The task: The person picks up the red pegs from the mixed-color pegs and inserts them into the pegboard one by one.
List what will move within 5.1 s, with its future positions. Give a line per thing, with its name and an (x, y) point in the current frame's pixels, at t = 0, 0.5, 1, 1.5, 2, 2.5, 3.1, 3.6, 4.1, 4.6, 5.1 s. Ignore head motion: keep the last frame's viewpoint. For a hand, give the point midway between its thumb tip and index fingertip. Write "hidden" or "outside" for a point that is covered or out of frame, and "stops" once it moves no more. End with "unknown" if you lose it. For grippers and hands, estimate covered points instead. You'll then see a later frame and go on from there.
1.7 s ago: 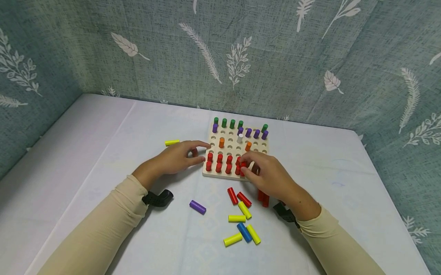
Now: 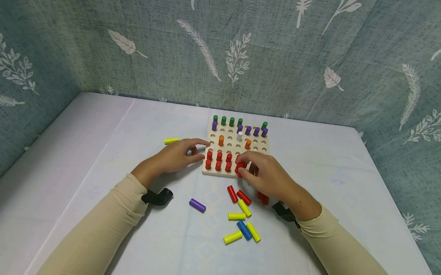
right hand: (231, 169) (230, 170) (232, 170) (236, 167) (239, 166) (238, 172) (236, 169) (226, 188) (223, 194) stops

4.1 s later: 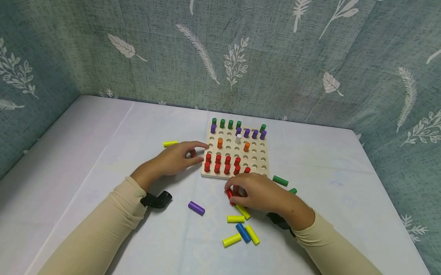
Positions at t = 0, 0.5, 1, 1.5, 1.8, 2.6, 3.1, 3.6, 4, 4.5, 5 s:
red peg: (231, 196) (230, 197) (230, 196) (231, 196) (231, 197) (231, 196) (232, 196) (233, 196) (233, 193) (237, 182) (247, 167)
right hand: (222, 197) (219, 198) (220, 198) (219, 198) (220, 199) (220, 198) (221, 198) (222, 198) (222, 195) (226, 184) (236, 170)

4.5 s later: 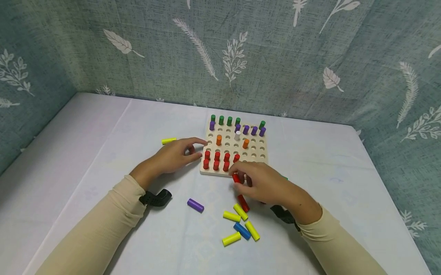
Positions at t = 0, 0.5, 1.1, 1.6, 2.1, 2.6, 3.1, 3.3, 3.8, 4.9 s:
red peg: (236, 180) (246, 165) (254, 156) (250, 159) (249, 160) (249, 159) (247, 158) (247, 159) (242, 160) (240, 162)
right hand: (225, 182) (235, 168) (244, 156) (244, 159) (244, 161) (244, 160) (242, 160) (242, 160) (236, 162) (233, 162)

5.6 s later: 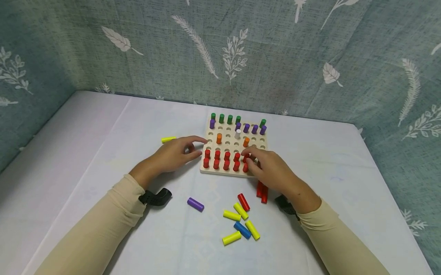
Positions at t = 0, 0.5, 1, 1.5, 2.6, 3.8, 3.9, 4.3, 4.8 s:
right hand: (237, 159) (238, 159) (239, 159) (239, 160) (239, 161) (239, 161) (239, 160) (241, 157) (246, 156)

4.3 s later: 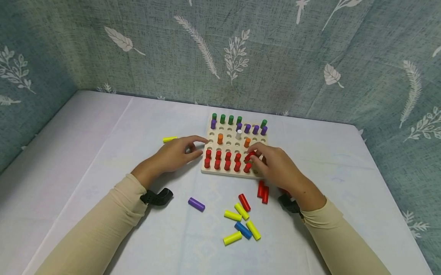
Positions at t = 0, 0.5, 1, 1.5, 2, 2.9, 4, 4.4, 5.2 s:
right hand: (242, 157) (247, 156) (248, 155) (243, 159) (242, 159) (245, 157) (233, 202) (232, 201) (232, 197)

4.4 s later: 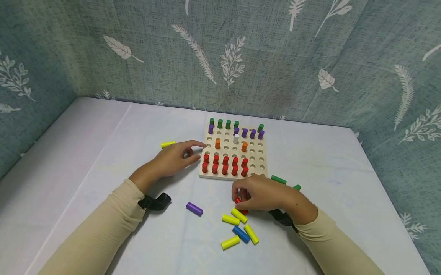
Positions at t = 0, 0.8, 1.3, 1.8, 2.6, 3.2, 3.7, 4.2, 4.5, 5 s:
red peg: (241, 205) (242, 202) (242, 187) (246, 171) (252, 163) stops
right hand: (229, 205) (229, 201) (231, 184) (236, 167) (243, 159) (246, 157) stops

